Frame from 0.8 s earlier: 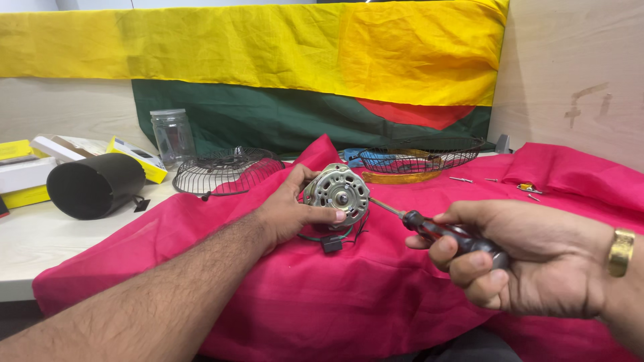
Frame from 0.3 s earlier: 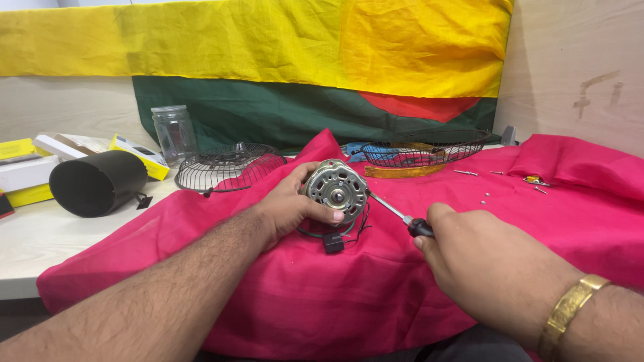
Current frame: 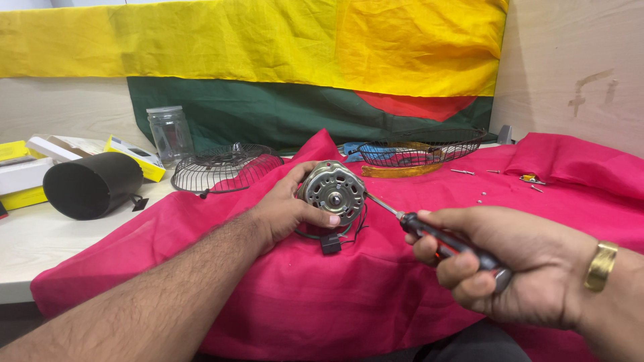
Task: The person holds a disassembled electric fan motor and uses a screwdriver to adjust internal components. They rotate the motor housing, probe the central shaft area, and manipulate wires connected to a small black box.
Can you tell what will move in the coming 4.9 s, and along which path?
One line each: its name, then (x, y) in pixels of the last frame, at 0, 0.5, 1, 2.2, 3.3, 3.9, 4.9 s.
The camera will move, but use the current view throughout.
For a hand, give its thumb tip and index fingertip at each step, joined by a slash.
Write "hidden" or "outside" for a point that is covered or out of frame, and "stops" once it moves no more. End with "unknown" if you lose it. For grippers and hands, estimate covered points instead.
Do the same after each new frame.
metal fan motor with wires and small black box: (332, 195) (333, 196) (334, 198) (335, 198) (335, 199) (331, 196) (314, 199)
black and red screwdriver: (431, 234) (429, 233) (433, 237) (412, 257) (417, 252) (463, 255) (431, 202)
left hand: (336, 223)/(327, 166) (337, 226)/(324, 164) (339, 228)/(329, 164) (338, 231)/(327, 165) (340, 229)/(326, 163) (332, 229)/(323, 165) (316, 227)/(305, 172)
right hand: (423, 220)/(420, 246) (419, 254)/(436, 280) (426, 213)/(423, 246) (399, 244)/(412, 281) (411, 227)/(388, 258) (466, 230)/(454, 266) (543, 169)/(548, 163)

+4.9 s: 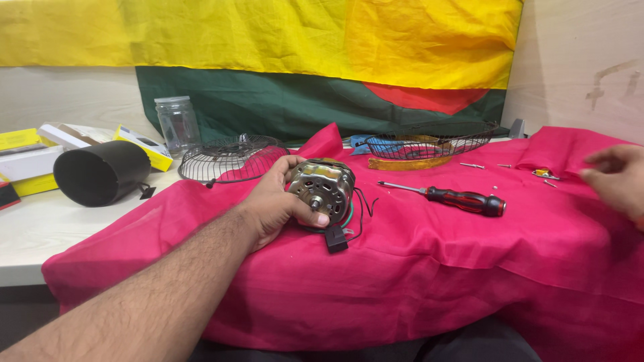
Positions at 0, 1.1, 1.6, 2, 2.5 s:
left hand: (323, 220)/(313, 164) (320, 228)/(327, 160) (306, 218)/(336, 172) (303, 217)/(338, 171) (303, 198)/(342, 178)
right hand: (561, 165)/(566, 159) (427, 173)/(424, 165) (382, 175)/(380, 169) (366, 175)/(367, 169) (365, 173)/(370, 168)

